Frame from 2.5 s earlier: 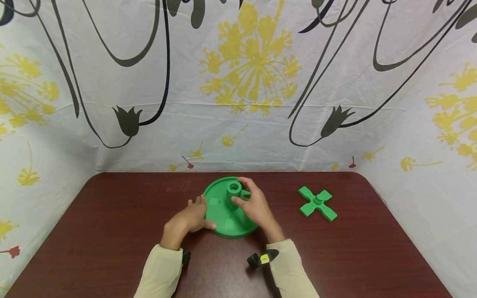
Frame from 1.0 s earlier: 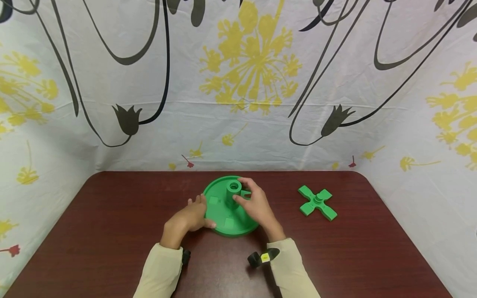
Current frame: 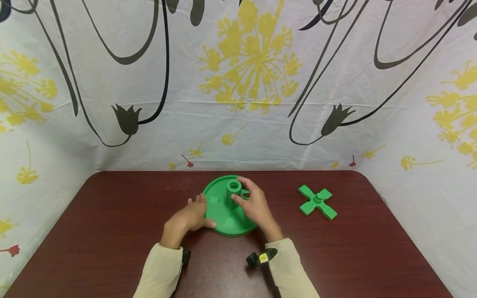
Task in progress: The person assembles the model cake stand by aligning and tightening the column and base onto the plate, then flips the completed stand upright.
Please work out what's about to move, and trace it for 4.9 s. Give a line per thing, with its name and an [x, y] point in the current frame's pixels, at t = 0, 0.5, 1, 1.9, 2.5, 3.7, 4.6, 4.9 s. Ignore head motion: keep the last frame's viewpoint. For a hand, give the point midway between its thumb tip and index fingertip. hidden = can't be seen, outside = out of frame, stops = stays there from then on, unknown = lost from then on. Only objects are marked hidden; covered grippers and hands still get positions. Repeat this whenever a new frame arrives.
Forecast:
green cross-shaped base: [317, 201] [317, 201] [317, 201] [317, 201] [315, 200] [314, 192] [284, 184] [271, 182]
right hand: [238, 187] [237, 188] [238, 187] [291, 186] [324, 194] [329, 194] [293, 177] [283, 174]

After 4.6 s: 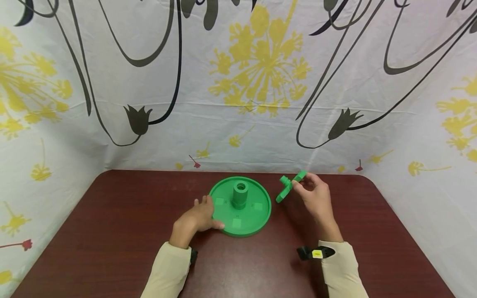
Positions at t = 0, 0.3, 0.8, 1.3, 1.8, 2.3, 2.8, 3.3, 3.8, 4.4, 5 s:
green cross-shaped base: [291, 186] [279, 185] [259, 182] [247, 182] [242, 181] stops
right hand: [300, 180] [289, 177] [266, 174] [250, 178] [242, 184] [242, 186] [264, 179] [262, 182] [261, 185] [255, 192] [267, 176]

